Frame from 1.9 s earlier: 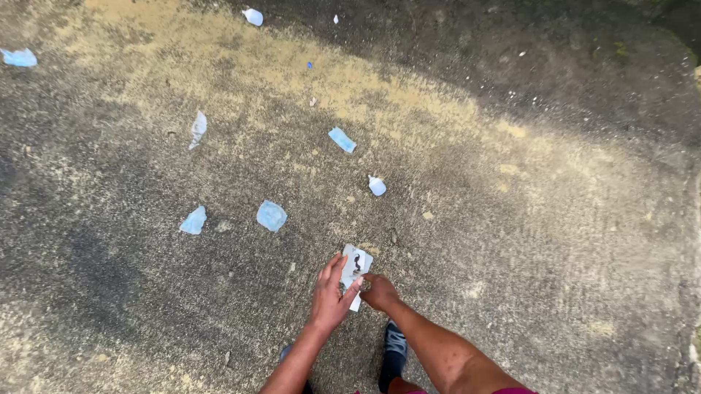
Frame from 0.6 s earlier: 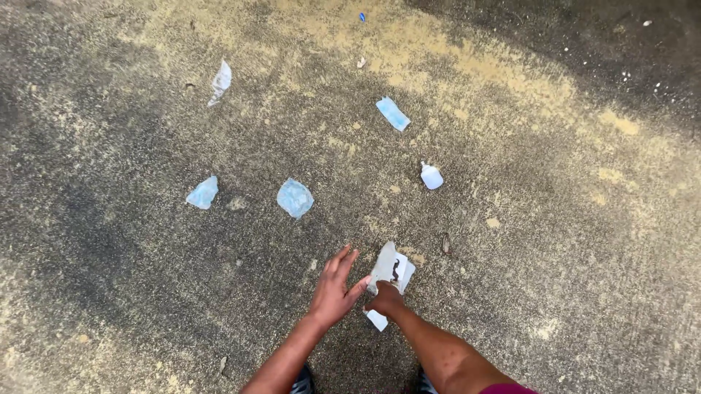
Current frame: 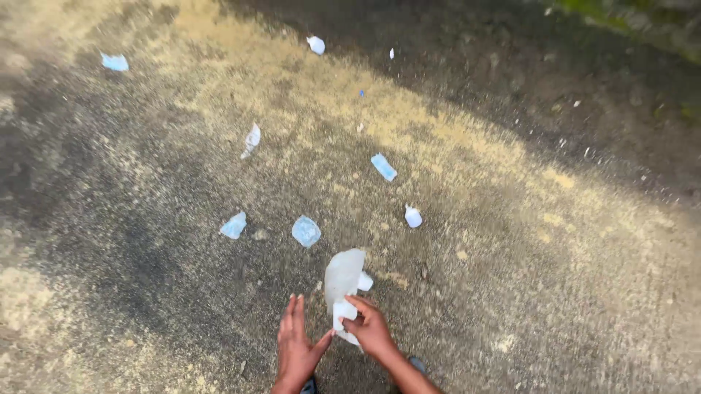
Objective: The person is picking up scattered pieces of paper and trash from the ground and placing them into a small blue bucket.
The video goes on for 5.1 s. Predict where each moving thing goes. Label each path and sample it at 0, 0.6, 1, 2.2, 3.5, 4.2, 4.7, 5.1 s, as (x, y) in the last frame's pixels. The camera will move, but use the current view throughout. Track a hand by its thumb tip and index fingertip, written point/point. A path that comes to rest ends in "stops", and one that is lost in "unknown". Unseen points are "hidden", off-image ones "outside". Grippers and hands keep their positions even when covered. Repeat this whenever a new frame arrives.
left hand: (333, 332)/(298, 293) (286, 341)/(248, 278) (285, 336)/(292, 314) outside outside unknown
right hand: (342, 319)/(346, 295) outside/(269, 360) outside unknown

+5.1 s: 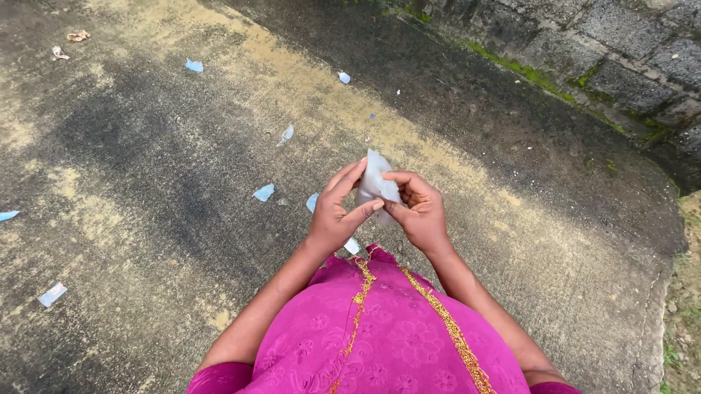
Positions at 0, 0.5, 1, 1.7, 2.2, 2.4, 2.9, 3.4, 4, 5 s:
translucent white plastic wrapper: (377, 184) (362, 195) (339, 205) (318, 169) (328, 182) (328, 205) (319, 268) (259, 391) outside outside
left hand: (380, 205)/(364, 160) (364, 203)/(355, 177) (333, 205)/(332, 182) (318, 195)/(297, 157) (344, 198)/(317, 169) (345, 212)/(321, 196) (327, 272)/(311, 263) outside/(250, 387) outside outside
right hand: (383, 199)/(387, 175) (364, 207)/(380, 176) (343, 211)/(348, 182) (324, 183)/(333, 179) (341, 199)/(345, 190) (343, 217)/(346, 206) (333, 278)/(316, 247) outside/(278, 370) outside outside

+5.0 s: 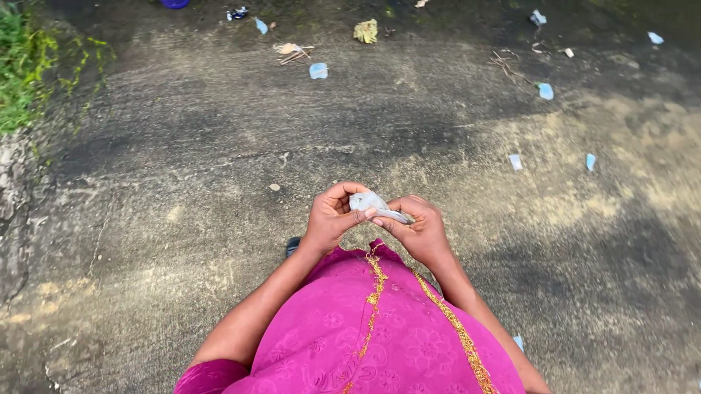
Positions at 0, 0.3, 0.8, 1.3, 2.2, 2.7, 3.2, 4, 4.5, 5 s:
translucent white plastic wrapper: (371, 204) (344, 187) (255, 123) (170, 93) outside outside outside outside outside outside
left hand: (371, 212)/(367, 192) (344, 197)/(339, 176) (258, 133)/(251, 113) (175, 104)/(162, 88) outside outside outside outside outside outside
right hand: (376, 220)/(383, 213) (350, 204)/(356, 194) (261, 136)/(265, 123) (181, 102)/(176, 84) outside outside outside outside outside outside

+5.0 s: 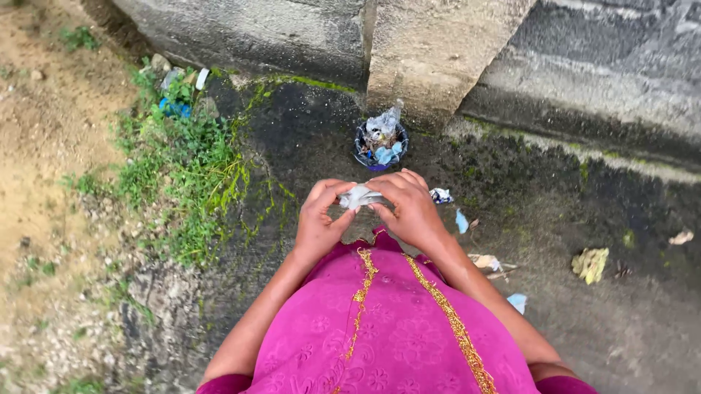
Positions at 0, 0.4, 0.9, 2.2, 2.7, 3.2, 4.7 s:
translucent white plastic wrapper: (358, 197) (362, 163) (400, 117) (387, 115) (383, 131) (382, 139) (389, 125)
left hand: (354, 209)/(352, 184) (356, 176)/(360, 153) (393, 134)/(397, 110) (377, 126)/(382, 117) (375, 141)/(381, 131) (377, 150)/(378, 140) (439, 136)/(451, 122)
right hand: (372, 209)/(370, 189) (371, 182)/(374, 164) (404, 136)/(405, 123) (386, 130)/(390, 122) (387, 136)/(386, 131) (382, 152)/(381, 149) (434, 130)/(456, 133)

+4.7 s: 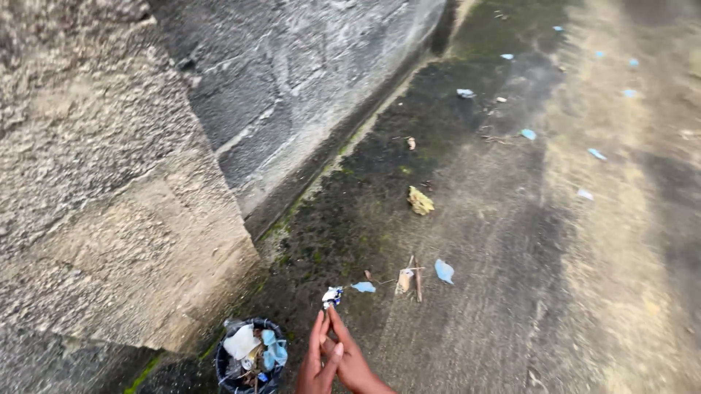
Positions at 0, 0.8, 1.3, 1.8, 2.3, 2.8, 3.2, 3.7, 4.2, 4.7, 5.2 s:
left hand: (339, 343)/(319, 313) outside/(476, 329) outside/(658, 349) (685, 355)/(691, 291) outside outside outside outside outside outside outside
right hand: (322, 339)/(330, 309) (451, 371)/(475, 328) (610, 361)/(645, 341) (639, 294)/(690, 294) (682, 310)/outside outside outside outside outside outside outside

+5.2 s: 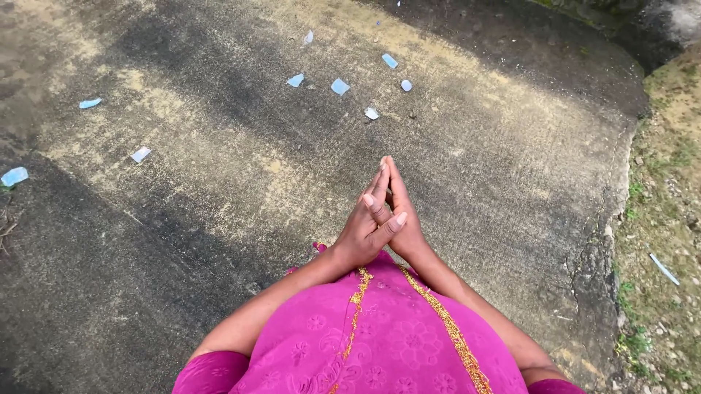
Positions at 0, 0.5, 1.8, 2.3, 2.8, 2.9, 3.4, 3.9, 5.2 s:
left hand: (403, 214)/(383, 162) (427, 156)/(416, 117) (501, 7)/outside outside outside outside outside outside outside
right hand: (368, 197)/(391, 158) (397, 146)/(421, 121) outside outside outside outside outside outside (427, 8)/(422, 8)

